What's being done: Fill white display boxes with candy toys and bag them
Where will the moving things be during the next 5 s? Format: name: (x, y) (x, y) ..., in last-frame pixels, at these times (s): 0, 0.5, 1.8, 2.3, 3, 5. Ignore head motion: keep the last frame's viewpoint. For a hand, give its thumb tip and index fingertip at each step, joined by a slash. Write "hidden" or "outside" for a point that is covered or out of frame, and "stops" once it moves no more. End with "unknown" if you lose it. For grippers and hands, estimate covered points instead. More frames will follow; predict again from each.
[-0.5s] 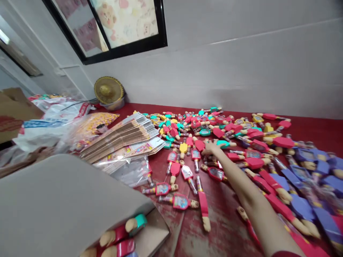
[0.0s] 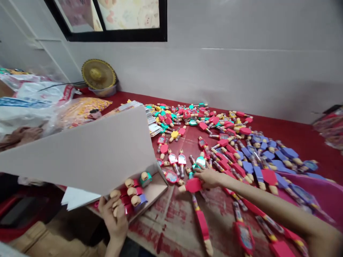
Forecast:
white display box: (107, 163) (120, 160) (128, 156) (128, 156) (129, 155) hidden
green candy toy: (192, 173) (192, 173) (193, 186) (197, 176) (149, 191) hidden
red candy toy: (193, 186) (193, 206) stops
left hand: (120, 204)/(118, 199) (122, 202)/(120, 195) (123, 198)/(122, 192) stops
right hand: (206, 188)/(194, 180) (195, 163)/(198, 159) (189, 177)/(189, 173) (190, 179)/(192, 177) (153, 190)/(151, 186) (158, 123)/(155, 122)

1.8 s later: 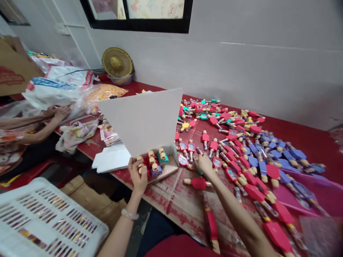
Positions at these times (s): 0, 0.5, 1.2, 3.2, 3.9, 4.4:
white display box: (147, 136) (148, 136) (148, 135) hidden hidden (126, 145)
green candy toy: (199, 169) (204, 161) (163, 165) hidden (162, 166) (162, 166)
right hand: (196, 161)/(197, 159) (197, 163)/(199, 162) (167, 166)/(164, 163) (170, 113)/(167, 113) (194, 128)/(193, 126) (195, 147)/(193, 144)

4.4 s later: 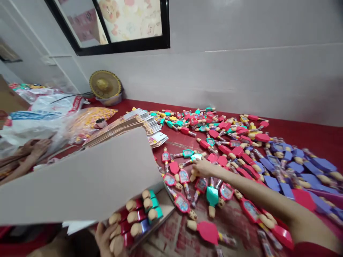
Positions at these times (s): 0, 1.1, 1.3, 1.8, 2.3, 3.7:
white display box: (105, 189) (124, 178) (122, 175) (126, 174) (130, 178) (131, 172)
yellow candy toy: (198, 171) (198, 171) (198, 171) (198, 171) (198, 171) (170, 203)
left hand: (120, 233)/(117, 226) (153, 209)/(153, 192) (153, 212)/(154, 195) (121, 205)/(111, 200) (120, 207)/(114, 202) (121, 210)/(115, 202)
right hand: (198, 171)/(194, 167) (169, 202)/(161, 203) (165, 197)/(160, 200) (157, 187)/(154, 186) (173, 181)/(168, 170) (179, 221)/(174, 231)

